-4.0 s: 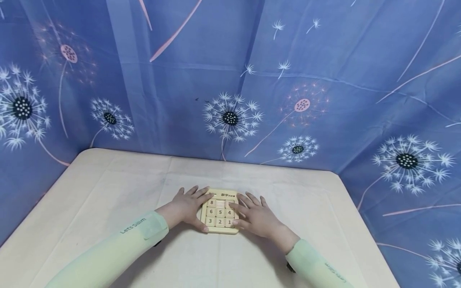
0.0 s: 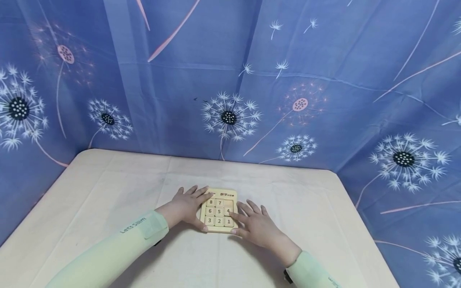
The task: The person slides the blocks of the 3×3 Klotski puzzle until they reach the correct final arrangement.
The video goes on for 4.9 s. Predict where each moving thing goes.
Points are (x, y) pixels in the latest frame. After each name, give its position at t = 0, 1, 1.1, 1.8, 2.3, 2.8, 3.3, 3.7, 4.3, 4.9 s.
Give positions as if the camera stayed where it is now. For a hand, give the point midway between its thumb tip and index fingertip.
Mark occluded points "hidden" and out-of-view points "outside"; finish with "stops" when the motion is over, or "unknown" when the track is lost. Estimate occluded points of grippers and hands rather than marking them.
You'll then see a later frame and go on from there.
right hand: (233, 222) (233, 216) (233, 216) (233, 214) (234, 216) (234, 230) (234, 234) (233, 234) (233, 233) (232, 229)

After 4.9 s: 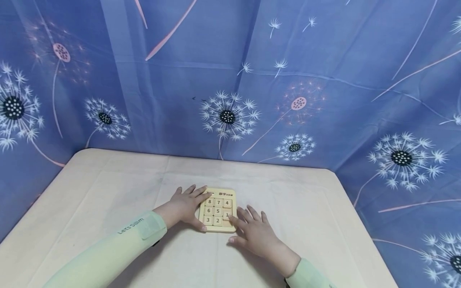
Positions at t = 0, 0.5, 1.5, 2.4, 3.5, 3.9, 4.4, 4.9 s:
number 2 wooden tile: (218, 220) (218, 220) (218, 220) (218, 220) (226, 221) (227, 221) (227, 221) hidden
right hand: (231, 229) (231, 226) (233, 223) (226, 230) (232, 233) (234, 233) (234, 234) (218, 231)

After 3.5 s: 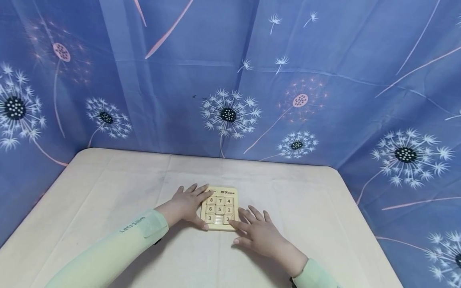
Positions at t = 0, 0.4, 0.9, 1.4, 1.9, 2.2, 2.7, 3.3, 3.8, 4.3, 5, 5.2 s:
number 3 wooden tile: (210, 218) (210, 218) (210, 218) (210, 218) (210, 219) (213, 219) (218, 219) stops
right hand: (233, 231) (236, 231) (236, 233) (220, 229) (215, 231) (219, 232) (224, 231) (226, 231) (226, 231) (219, 223) unknown

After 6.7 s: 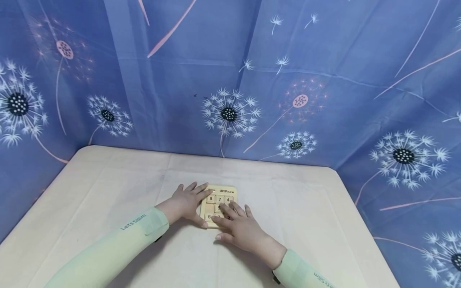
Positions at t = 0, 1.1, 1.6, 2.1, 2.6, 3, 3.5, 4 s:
number 8 wooden tile: (211, 198) (211, 198) (210, 199) (211, 200) (211, 204) stops
right hand: (216, 227) (218, 220) (216, 205) (217, 206) (217, 212) (217, 214) stops

